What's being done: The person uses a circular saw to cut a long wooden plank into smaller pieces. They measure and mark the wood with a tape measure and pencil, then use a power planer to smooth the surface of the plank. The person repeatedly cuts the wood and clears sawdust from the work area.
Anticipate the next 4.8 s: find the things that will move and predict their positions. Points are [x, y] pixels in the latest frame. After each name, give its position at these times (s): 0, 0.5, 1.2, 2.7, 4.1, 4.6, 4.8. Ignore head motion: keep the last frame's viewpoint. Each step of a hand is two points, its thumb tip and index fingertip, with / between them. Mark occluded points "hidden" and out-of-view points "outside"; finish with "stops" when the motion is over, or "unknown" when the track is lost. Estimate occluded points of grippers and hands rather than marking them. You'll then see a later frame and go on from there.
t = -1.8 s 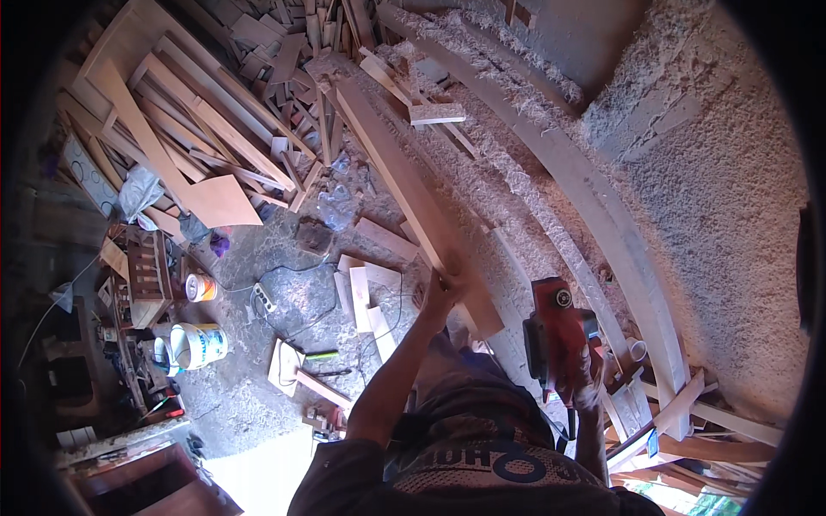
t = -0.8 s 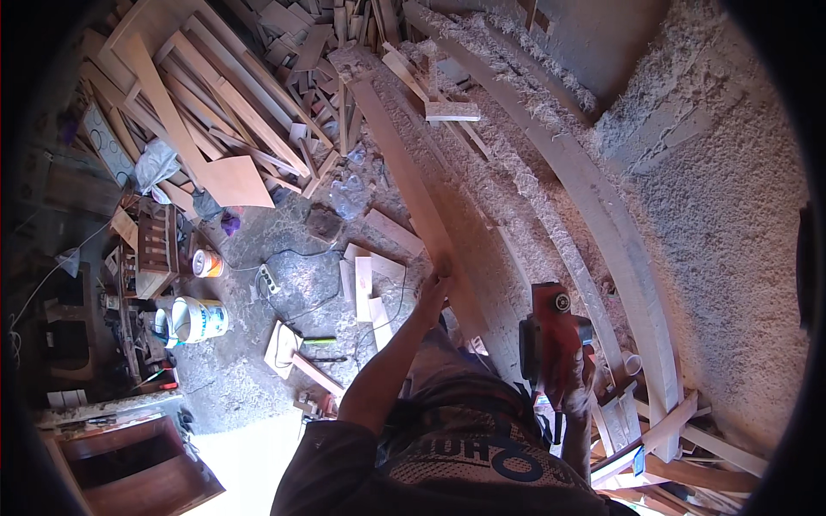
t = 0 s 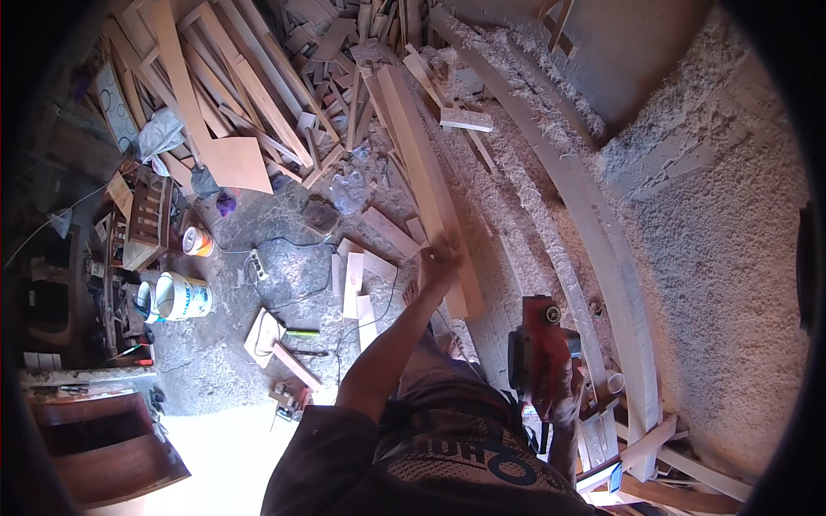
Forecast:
long wooden plank: [426, 181] [428, 176] [425, 176] [426, 177] [409, 187] stops
red electric planer: [543, 348] [541, 349] [535, 351] [528, 354] stops
left hand: [462, 257]/[436, 250] [462, 258]/[430, 248] [467, 258]/[441, 254] [445, 265]/[427, 260] [431, 243]/[428, 248] [443, 252]/[435, 248] [443, 264]/[434, 244]
right hand: [570, 358]/[546, 371] [567, 362]/[549, 367] [559, 357]/[539, 371] [542, 361]/[529, 374] [523, 364]/[523, 353] [516, 374]/[521, 357] [513, 373]/[523, 349]

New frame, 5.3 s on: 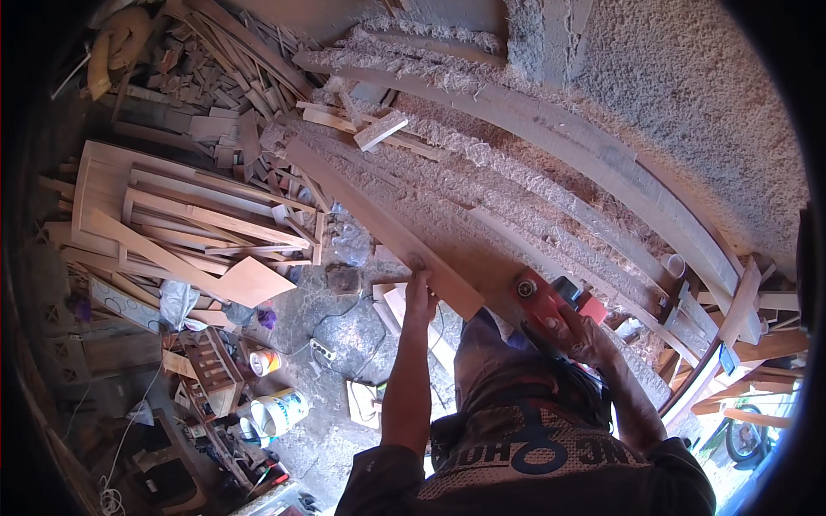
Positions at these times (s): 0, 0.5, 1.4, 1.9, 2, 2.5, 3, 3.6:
long wooden plank: [379, 221] [382, 220] [391, 198] [397, 172] stops
red electric planer: [554, 312] [552, 314] [549, 315] [436, 342] [415, 359] [361, 350] [346, 289] [344, 281]
left hand: [428, 272]/[430, 266] [432, 269]/[428, 262] [478, 291]/[458, 279] [470, 369]/[467, 365] [457, 385]/[454, 383] [402, 395]/[405, 392] [378, 371]/[380, 369] [384, 365]/[385, 364]
right hand: [559, 333]/[555, 302] [560, 331]/[553, 311] [556, 319]/[562, 314] [464, 359]/[470, 337] [434, 366]/[432, 345] [372, 357]/[368, 343] [360, 293]/[357, 282] [363, 332]/[363, 322]

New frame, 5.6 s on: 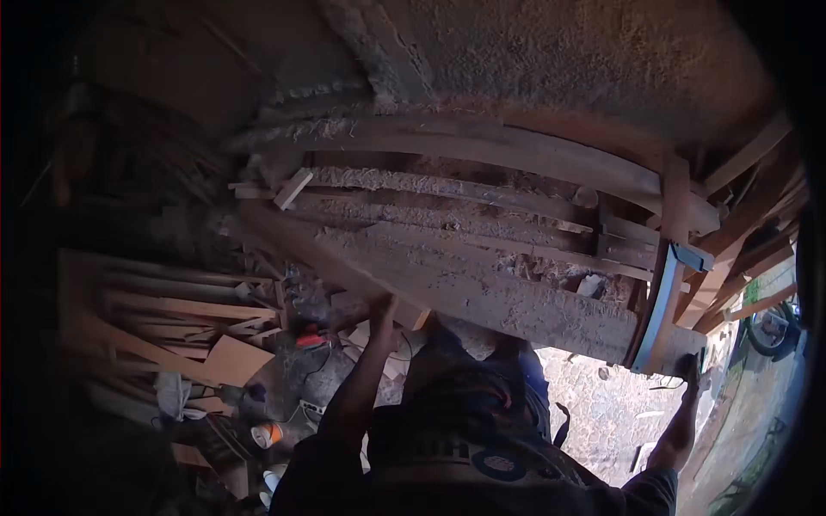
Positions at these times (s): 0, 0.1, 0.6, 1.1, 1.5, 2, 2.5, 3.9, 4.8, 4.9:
long wooden plank: [329, 262] [300, 270] [307, 273] [307, 280] [308, 272] [308, 272] [308, 272] [306, 273] [318, 265] [318, 267]
green and black tape measure: [687, 365] [687, 365] [681, 361] [684, 368] [538, 346] [388, 345] [376, 370] [373, 362] stops
green pencil: hidden hidden hidden hidden [619, 235] [415, 315] hidden hidden hidden hidden
left hand: [388, 300]/[391, 296] [380, 305]/[370, 301] [398, 303]/[371, 304] [390, 312]/[389, 305] [414, 307]/[394, 301] [436, 318]/[448, 304] [405, 329]/[426, 331] [389, 329]/[396, 332] [404, 323]/[408, 327] [404, 325]/[408, 329]
right hand: [692, 346]/[703, 351] [674, 345]/[685, 350] [680, 330]/[686, 333] [699, 307]/[700, 311] [644, 229]/[638, 223] [434, 307]/[428, 302] [407, 335]/[405, 331] [417, 324]/[409, 291] [430, 297]/[420, 291] [429, 298]/[420, 291]

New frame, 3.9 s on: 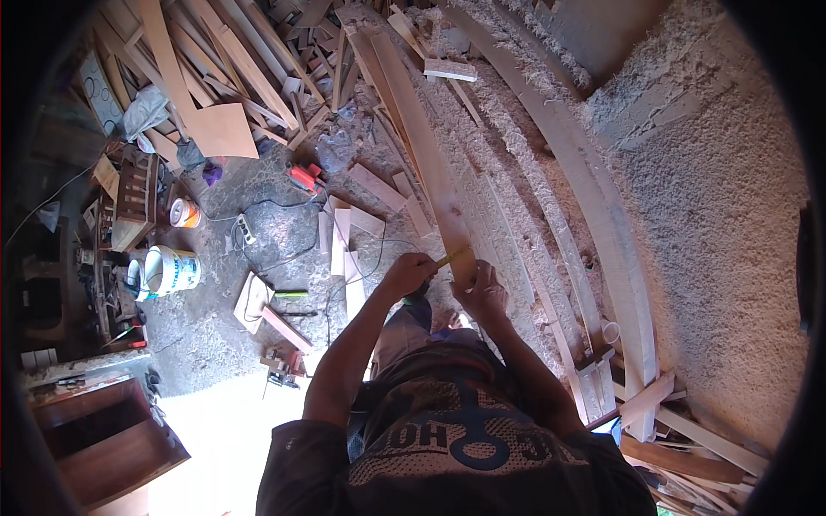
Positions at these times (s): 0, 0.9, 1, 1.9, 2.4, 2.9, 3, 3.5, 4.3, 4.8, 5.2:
long wooden plank: [429, 152] [442, 159] [440, 159] [439, 160] [428, 157] [441, 169] [443, 170] [453, 165] [430, 168] [431, 162] [442, 161]
green and black tape measure: [417, 286] [430, 286] [428, 287] [428, 292] [432, 301] [422, 290] [422, 293] [427, 297] [425, 270] [449, 282] [492, 290]
left hand: [434, 266]/[433, 273] [448, 276]/[444, 280] [446, 276]/[442, 281] [439, 268]/[438, 276] [439, 277]/[438, 282] [421, 262]/[430, 271] [422, 263]/[431, 271] [429, 266]/[435, 271] [430, 238]/[434, 241] [456, 247]/[451, 247] [502, 263]/[493, 252]
right hand: [456, 288]/[479, 260] [487, 283]/[480, 267] [486, 283]/[479, 267] [475, 291]/[495, 264] [463, 295]/[488, 264] [485, 288]/[471, 280] [491, 284]/[469, 282] [505, 277]/[478, 284] [453, 302]/[483, 277] [470, 292]/[476, 274] [490, 290]/[470, 293]

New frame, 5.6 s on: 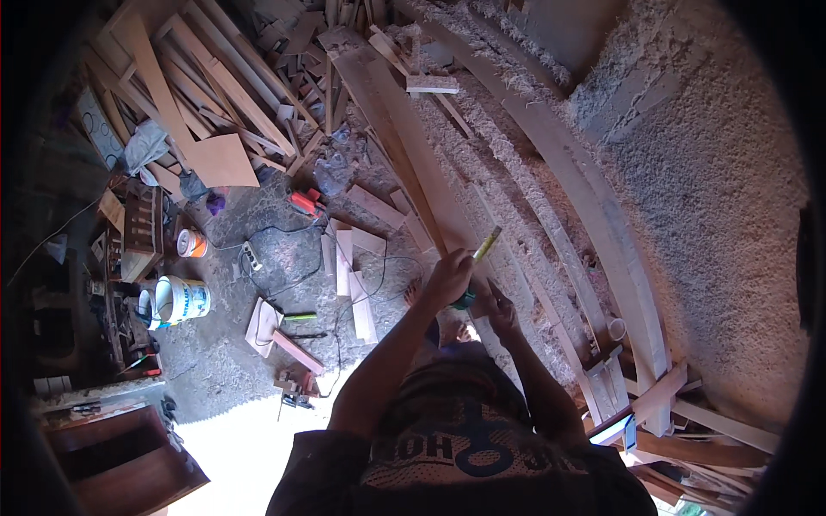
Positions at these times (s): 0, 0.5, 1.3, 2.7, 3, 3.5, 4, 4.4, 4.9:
green and black tape measure: [462, 297] [441, 339] [447, 341] [445, 342] [445, 343] [445, 342] [446, 343] [456, 355] [539, 362]
green pencil: hidden hidden [518, 359] [512, 304] [510, 303] [509, 301] [509, 300] [547, 301] [548, 366]
left hand: [473, 262]/[471, 262] [459, 318]/[455, 324] [462, 320]/[465, 320] [461, 319]/[463, 318] [461, 318]/[464, 318] [462, 319]/[465, 319] [463, 320]/[466, 320] [476, 335]/[474, 340] [535, 327]/[532, 312]
right hand: [486, 295]/[485, 283] [505, 299]/[501, 297] [526, 308]/[508, 318] [488, 310]/[490, 311] [489, 312]/[491, 313] [488, 312]/[490, 312] [487, 307]/[490, 308] [520, 290]/[510, 299] [540, 372]/[553, 360]

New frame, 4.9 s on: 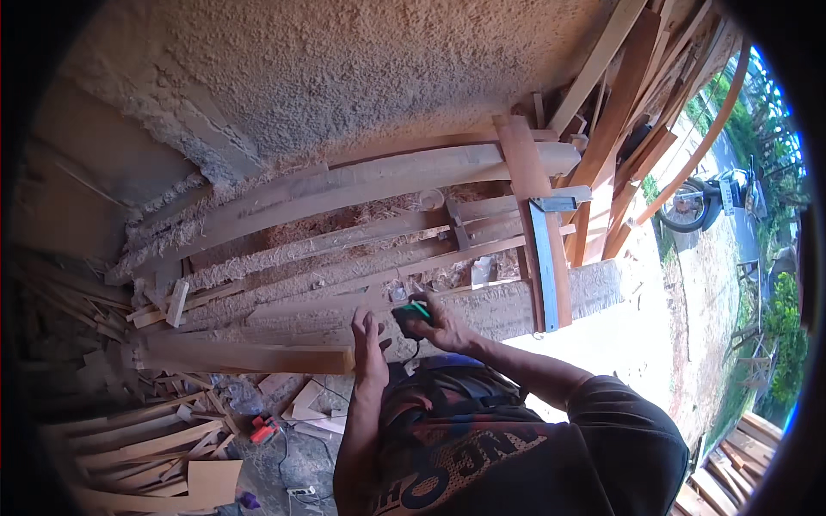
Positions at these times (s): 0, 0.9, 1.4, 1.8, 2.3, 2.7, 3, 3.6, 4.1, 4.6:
long wooden plank: [252, 355] [240, 344] [237, 349] [225, 352] [210, 362] [211, 356] [209, 338] [209, 338] [209, 338] hidden
green and black tape measure: [409, 320] [595, 286] hidden hidden hidden hidden hidden hidden hidden hidden
left hand: [366, 320]/[363, 309] [301, 342]/[269, 360] [309, 331]/[272, 356] [286, 335]/[252, 363] [259, 346]/[227, 369] [243, 347]/[232, 379] [292, 379]/[297, 378] [432, 463]/[440, 460] [436, 475]/[438, 475] [477, 450]/[475, 450]
right hand: [418, 323]/[417, 300] [571, 292]/[576, 278] [567, 265]/[576, 256] [517, 250]/[526, 235] [457, 258]/[461, 232] [403, 286]/[391, 259] [398, 294]/[380, 272] [335, 391]/[327, 386] [361, 427]/[357, 425] [455, 461]/[452, 462]

